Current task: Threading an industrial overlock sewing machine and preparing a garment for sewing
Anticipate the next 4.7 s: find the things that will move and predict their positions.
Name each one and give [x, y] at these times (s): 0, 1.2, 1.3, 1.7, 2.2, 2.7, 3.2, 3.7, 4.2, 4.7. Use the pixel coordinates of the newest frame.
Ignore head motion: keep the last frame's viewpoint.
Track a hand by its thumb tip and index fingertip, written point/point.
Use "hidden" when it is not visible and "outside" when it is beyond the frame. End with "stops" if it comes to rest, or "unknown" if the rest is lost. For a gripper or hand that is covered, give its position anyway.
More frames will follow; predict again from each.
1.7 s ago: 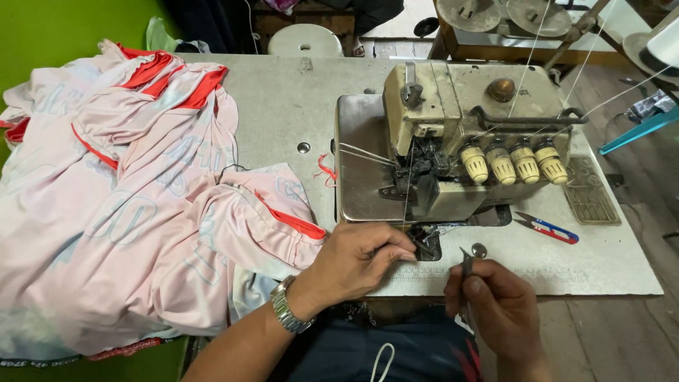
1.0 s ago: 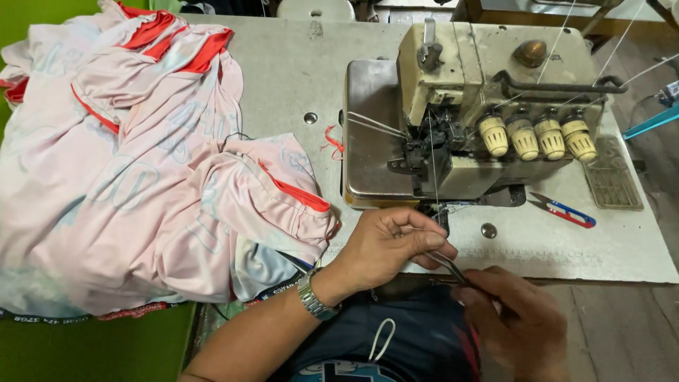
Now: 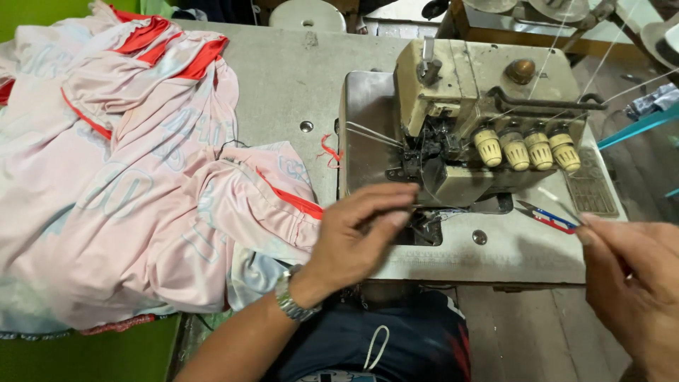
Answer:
metal tweezers: [575, 218] [460, 154] [460, 151] [450, 142] [446, 149] [435, 162] [434, 167] [454, 153] [458, 146] [454, 143]
white sewing thread: [435, 197] [431, 142] [431, 140] [430, 169] [410, 150] [412, 154] [408, 156] [410, 140] [418, 149] [415, 151]
left hand: [404, 217]/[415, 201] [423, 187]/[431, 162] [422, 186]/[431, 160] [415, 191]/[428, 163] [399, 160]/[404, 137] [407, 149]/[414, 149] [404, 144]/[409, 152] [391, 136]/[404, 127] [394, 146]/[408, 147] [393, 145]/[406, 148]
right hand: [591, 232]/[588, 216] [477, 156]/[476, 171] [484, 159]/[484, 173] [478, 146]/[486, 167] [460, 156]/[480, 170] [449, 164]/[453, 166] [437, 168]/[445, 162] [477, 157]/[476, 164] [479, 164]/[477, 159] [478, 147]/[481, 164]

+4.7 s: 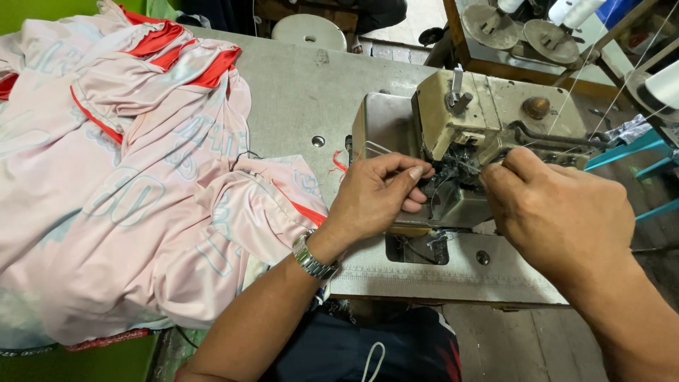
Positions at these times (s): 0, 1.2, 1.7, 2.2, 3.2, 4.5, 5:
left hand: [421, 169]/[432, 172] [431, 186]/[445, 168] [440, 189]/[459, 163] stops

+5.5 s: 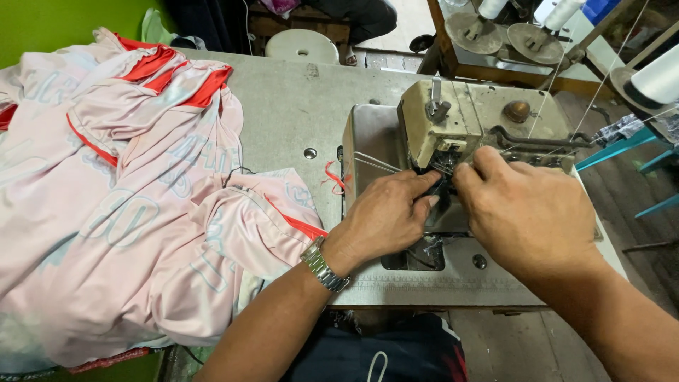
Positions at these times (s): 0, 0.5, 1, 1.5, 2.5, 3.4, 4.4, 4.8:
metal tweezers: [451, 172] [463, 173] [454, 202] [483, 234] [456, 217] [435, 226] [466, 290] [539, 296]
white sewing thread: hidden hidden [434, 192] [411, 172] [397, 174] [393, 206] [438, 221] [442, 232]
left hand: [430, 201]/[442, 187] [429, 198]/[440, 170] [428, 187]/[433, 181] [382, 168]/[387, 161] [357, 159]/[363, 155] [361, 229]/[364, 225] [433, 280]/[440, 280] [462, 270]/[459, 270]
right hand: [474, 191]/[477, 187] [490, 186]/[489, 190] [465, 208]/[467, 206] [479, 239]/[480, 231] [460, 221]/[455, 212] [430, 212]/[414, 197] [438, 284]/[434, 280] [488, 287]/[482, 274]

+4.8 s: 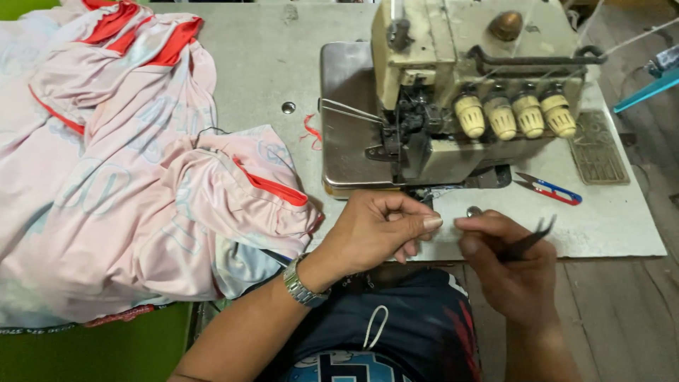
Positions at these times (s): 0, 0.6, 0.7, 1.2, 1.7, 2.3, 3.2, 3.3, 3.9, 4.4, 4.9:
metal tweezers: [520, 246] [473, 230] [470, 226] [472, 235] [426, 241] [422, 234] [416, 228] [415, 228] [405, 261] [441, 208] [429, 196]
white sewing thread: [416, 180] [404, 181] [403, 181] [399, 169] [402, 168] [401, 167] [397, 162] [396, 161] [394, 163] [384, 173] [381, 176]
left hand: [436, 221]/[435, 221] [425, 227]/[436, 225] [428, 231]/[436, 223] [399, 210]/[403, 212] [400, 208]/[410, 213] [391, 209]/[402, 209] [387, 205]/[398, 209] [385, 205]/[397, 205] [366, 197]/[376, 199] [350, 216]/[348, 164] [328, 217]/[339, 203]
right hand: [464, 239]/[457, 225] [433, 214]/[432, 217] [438, 211]/[435, 217] [445, 236]/[446, 211] [430, 251]/[414, 242] [426, 245]/[416, 232] [420, 240]/[407, 227] [419, 240]/[408, 228] [390, 273]/[408, 258] [427, 185]/[428, 185] [417, 166]/[416, 170]

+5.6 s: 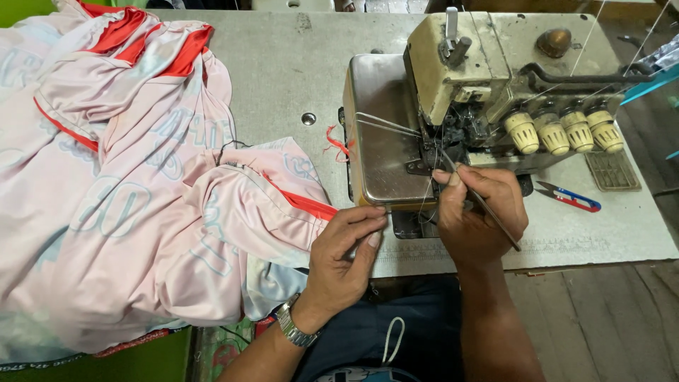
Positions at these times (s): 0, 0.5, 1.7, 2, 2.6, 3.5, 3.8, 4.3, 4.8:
metal tweezers: [480, 199] [479, 199] [476, 193] [476, 196] [429, 238] [400, 133] [403, 131] [403, 134] [373, 140]
white sewing thread: [429, 189] [428, 188] [426, 187] [423, 184] [423, 184] [423, 184] [423, 184] [420, 180] [419, 171]
left hand: [377, 233]/[386, 218] [378, 234]/[386, 218] [372, 234]/[386, 225] [369, 235]/[383, 226] [417, 259]/[447, 234] [382, 134]/[386, 129] [393, 133]/[387, 128] [394, 134]/[385, 133] [361, 145]/[361, 146]
right hand: [460, 167]/[460, 174] [455, 166]/[454, 174] [457, 165]/[459, 166] [457, 169]/[462, 170] [427, 251]/[436, 257] [456, 227]/[452, 222] [454, 226]/[452, 221] [453, 226]/[448, 220] [473, 186]/[453, 168]

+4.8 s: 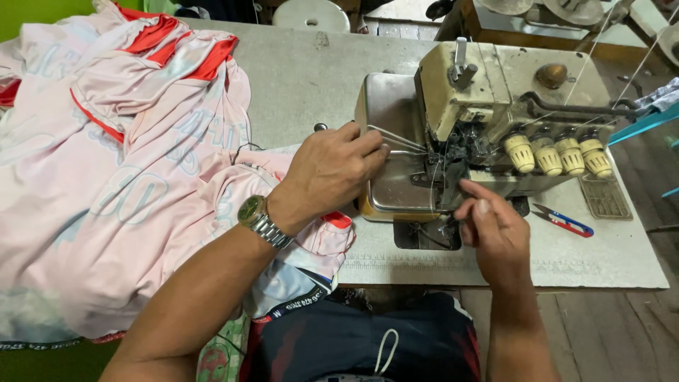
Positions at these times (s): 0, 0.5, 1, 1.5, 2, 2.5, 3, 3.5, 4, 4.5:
metal tweezers: [392, 153] [379, 158] [354, 144] [271, 118] [252, 118] [256, 143] [616, 232] [559, 116] hidden hidden
white sewing thread: [433, 185] [437, 179] [406, 150] [369, 135] [365, 135] [404, 155] stops
pink jersey with red trim: [292, 223] [292, 223] [292, 223] [292, 223] [292, 223] [292, 223] [292, 223] [292, 223] [292, 223] [274, 240]
left hand: [380, 156]/[379, 157] [369, 162]/[368, 163] [340, 154]/[340, 152] [261, 122]/[262, 128] [237, 130]/[245, 127] [264, 160]/[248, 113] [324, 253]/[340, 241] [227, 235]/[232, 230] [272, 245]/[276, 236] [232, 178]/[247, 159]
right hand: [482, 203]/[463, 186] [477, 194]/[472, 199] [458, 219]/[440, 197] [448, 211]/[437, 167] [423, 258]/[405, 242] [418, 280]/[404, 265] [609, 247]/[589, 255] [561, 115]/[555, 113] [562, 128]/[560, 122] [589, 271]/[579, 260]

